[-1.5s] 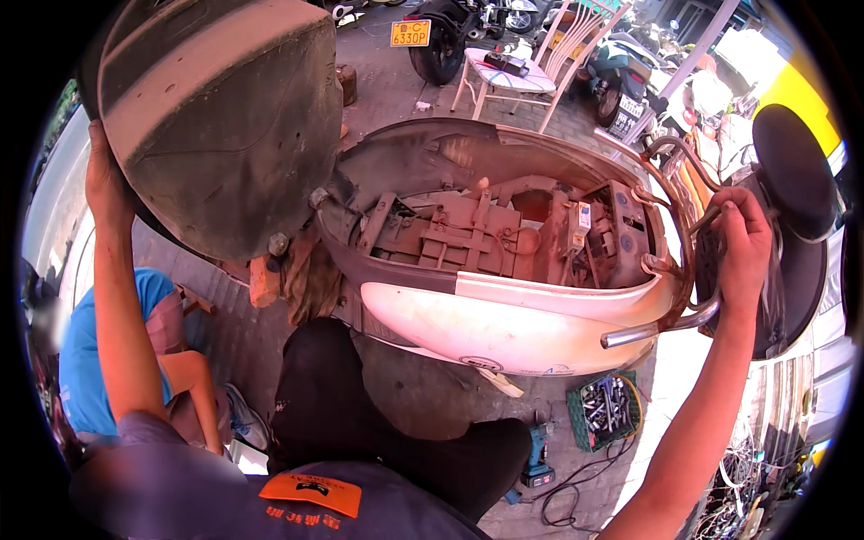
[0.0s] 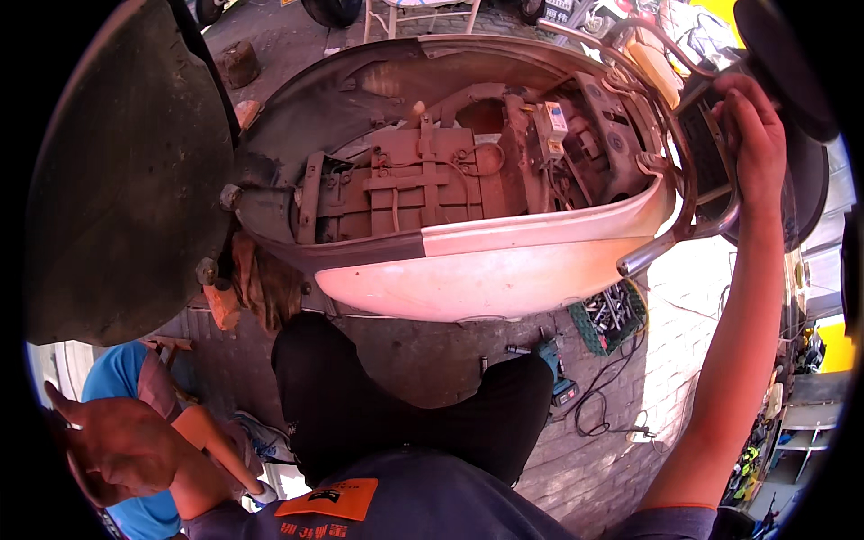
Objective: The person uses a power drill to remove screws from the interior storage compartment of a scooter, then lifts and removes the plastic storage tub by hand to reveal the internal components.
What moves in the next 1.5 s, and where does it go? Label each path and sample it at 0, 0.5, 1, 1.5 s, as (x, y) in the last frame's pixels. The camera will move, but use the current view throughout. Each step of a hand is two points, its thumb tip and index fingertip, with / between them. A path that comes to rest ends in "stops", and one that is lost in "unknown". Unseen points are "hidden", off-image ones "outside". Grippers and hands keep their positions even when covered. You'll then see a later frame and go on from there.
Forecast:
right hand: (732, 94)/(716, 83) (769, 127)/(751, 107) (588, 346)/(597, 339) (595, 328)/(600, 327)

